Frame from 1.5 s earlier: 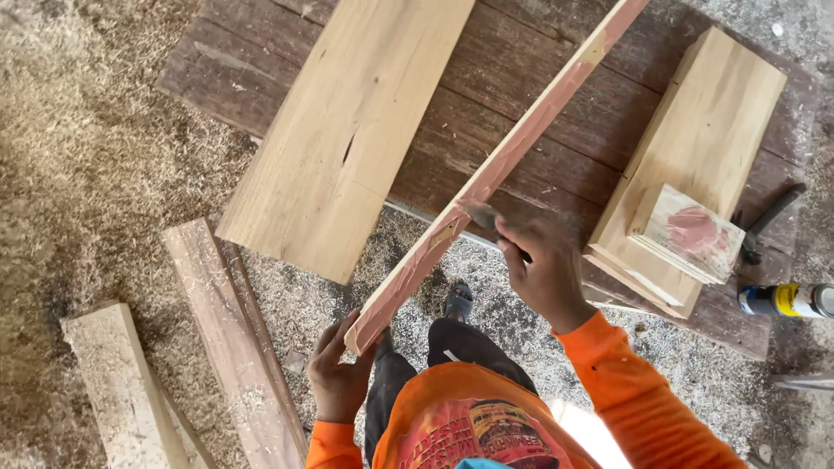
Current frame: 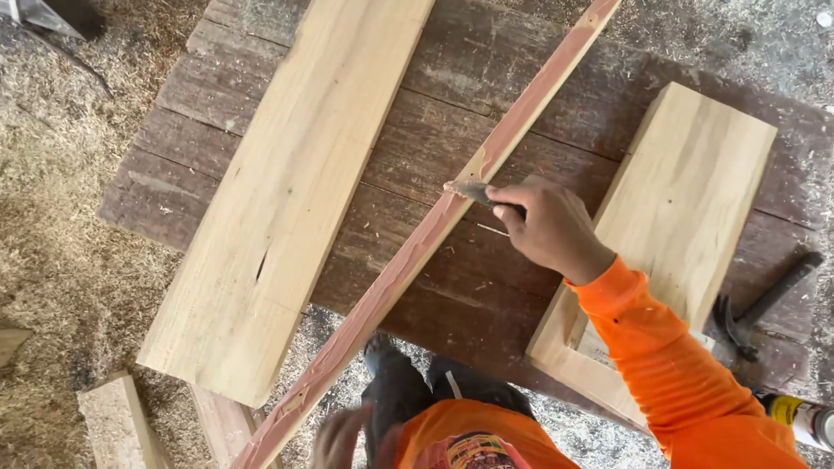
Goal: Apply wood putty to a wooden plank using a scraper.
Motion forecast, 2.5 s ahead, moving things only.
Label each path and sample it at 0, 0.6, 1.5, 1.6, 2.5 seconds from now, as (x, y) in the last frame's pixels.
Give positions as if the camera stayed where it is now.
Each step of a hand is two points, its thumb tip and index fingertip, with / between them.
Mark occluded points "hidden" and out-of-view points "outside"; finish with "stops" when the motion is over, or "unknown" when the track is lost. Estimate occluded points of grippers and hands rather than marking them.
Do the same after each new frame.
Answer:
long wooden plank with pink putty on its edge: (467, 186) (472, 153) (483, 151) (483, 156) (491, 176)
black-handled putty scraper: (482, 194) (467, 185) (508, 180) (507, 184) (564, 273)
right hand: (498, 207)/(491, 191) (490, 194)/(483, 187) (509, 198)/(508, 181) (506, 203)/(507, 186) (567, 297)/(567, 269)

